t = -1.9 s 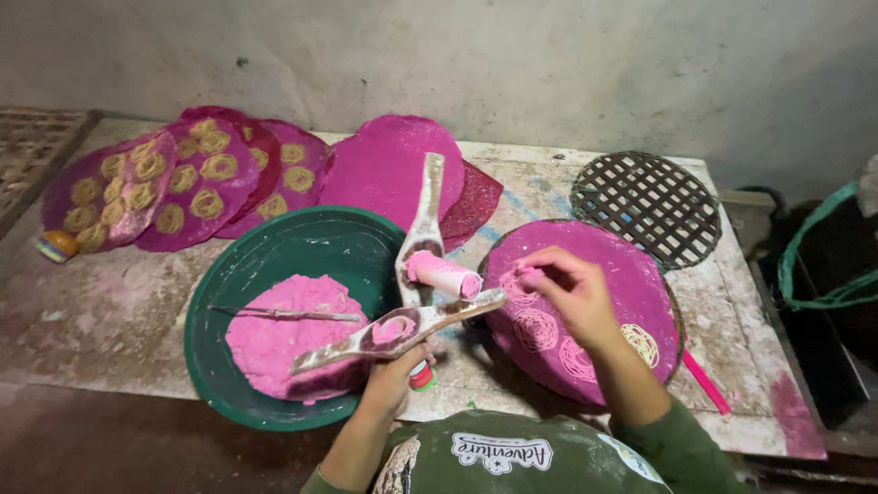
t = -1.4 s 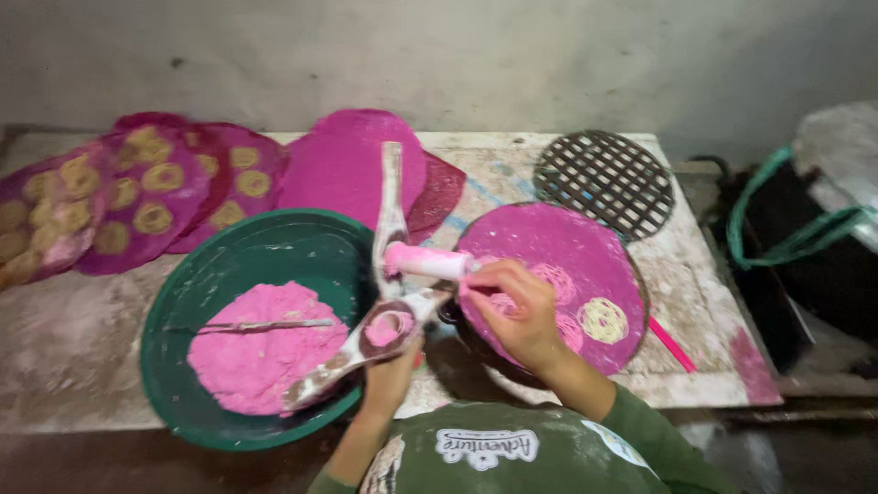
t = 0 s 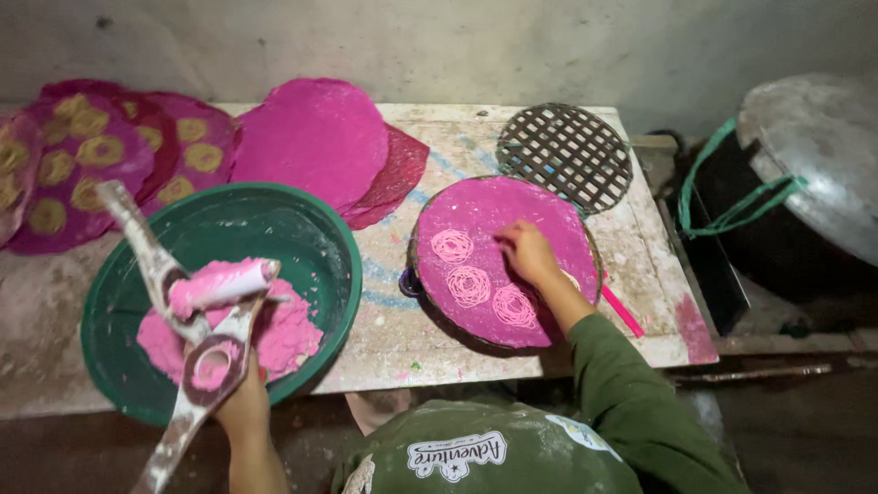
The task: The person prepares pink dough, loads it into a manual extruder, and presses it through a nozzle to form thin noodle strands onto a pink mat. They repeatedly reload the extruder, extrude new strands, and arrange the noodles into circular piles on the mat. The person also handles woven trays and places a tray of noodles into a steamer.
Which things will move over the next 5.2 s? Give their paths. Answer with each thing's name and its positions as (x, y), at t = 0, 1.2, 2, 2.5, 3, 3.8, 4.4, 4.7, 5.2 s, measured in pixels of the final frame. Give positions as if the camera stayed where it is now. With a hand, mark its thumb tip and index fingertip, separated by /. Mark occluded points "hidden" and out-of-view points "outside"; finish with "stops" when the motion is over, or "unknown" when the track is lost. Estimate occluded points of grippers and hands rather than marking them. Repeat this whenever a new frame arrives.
wooden hand-press noodle extruder: (206, 327) (226, 309) (90, 292) (96, 305) (91, 297) (175, 298) (111, 276) (163, 284) (116, 247)
long thin metal knife: (272, 299) (272, 299) (220, 294) (271, 257) (240, 308) (254, 286) (224, 271) (205, 278) (204, 320)
left hand: (249, 347)/(236, 344) (250, 310)/(216, 301) (131, 307)/(95, 292) (137, 320)/(98, 305) (124, 314)/(96, 300) (194, 319)/(178, 279) (143, 300)/(115, 253) (177, 303)/(153, 259) (144, 271)/(86, 228)
right hand: (502, 243)/(498, 230) (417, 230)/(398, 208) (218, 297)/(208, 286) (283, 272)/(275, 264) (246, 318)/(233, 307) (232, 311)/(215, 301) (237, 288)/(212, 273) (179, 302)/(166, 290) (221, 323)/(207, 295)

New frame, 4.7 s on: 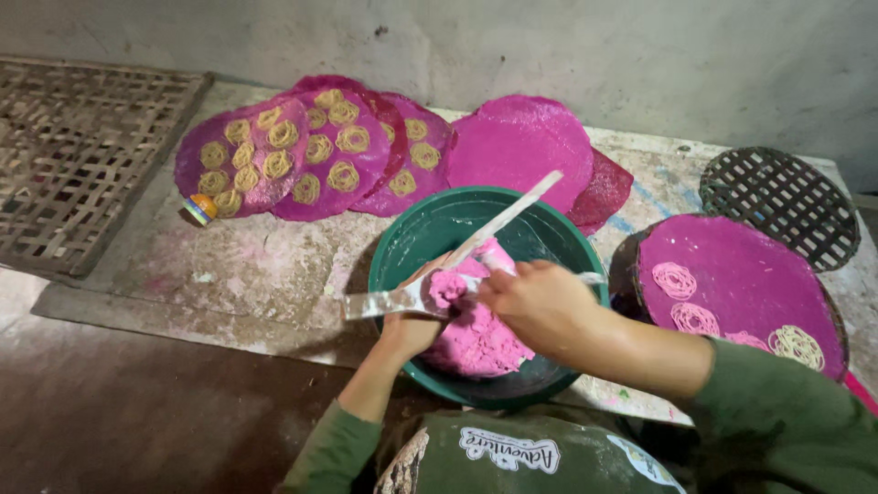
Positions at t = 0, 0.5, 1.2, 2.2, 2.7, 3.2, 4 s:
wooden hand-press noodle extruder: (450, 274) (404, 233) (441, 238) (820, 330) outside outside (752, 308)
long thin metal knife: (528, 281) (472, 313) (489, 309) stops
round woven tray lined with pink mat: (738, 305) (738, 305) (738, 305) (738, 305) (687, 313) (707, 303) (760, 295)
left hand: (458, 294)/(446, 251) (420, 258)/(386, 213) (434, 291)/(440, 288) (796, 360)/(788, 334) (621, 250)/(626, 236) (642, 336)/(610, 303) (658, 231)/(677, 236)
right hand: (515, 300)/(499, 285) (492, 320)/(479, 292) (526, 293)/(520, 239) outside/(826, 350) outside outside/(846, 362) (812, 326)/(786, 373)

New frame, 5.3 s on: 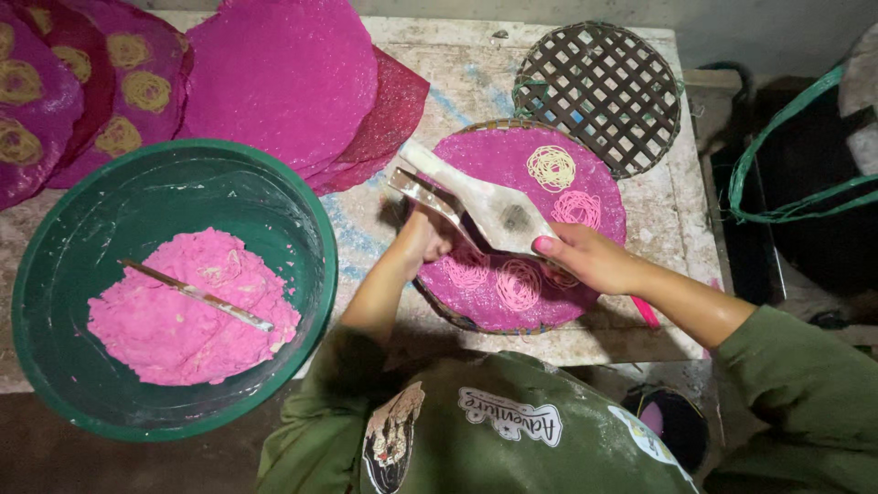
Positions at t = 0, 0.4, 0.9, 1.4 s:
wooden hand-press noodle extruder: (494, 220) (534, 205) (552, 208) (545, 196)
left hand: (427, 190)/(453, 207) (440, 233)/(441, 197) (461, 120)/(480, 140) (458, 112)/(477, 134)
right hand: (539, 241)/(542, 261) (582, 239)/(563, 268) (599, 228)/(596, 264) (591, 217)/(594, 249)

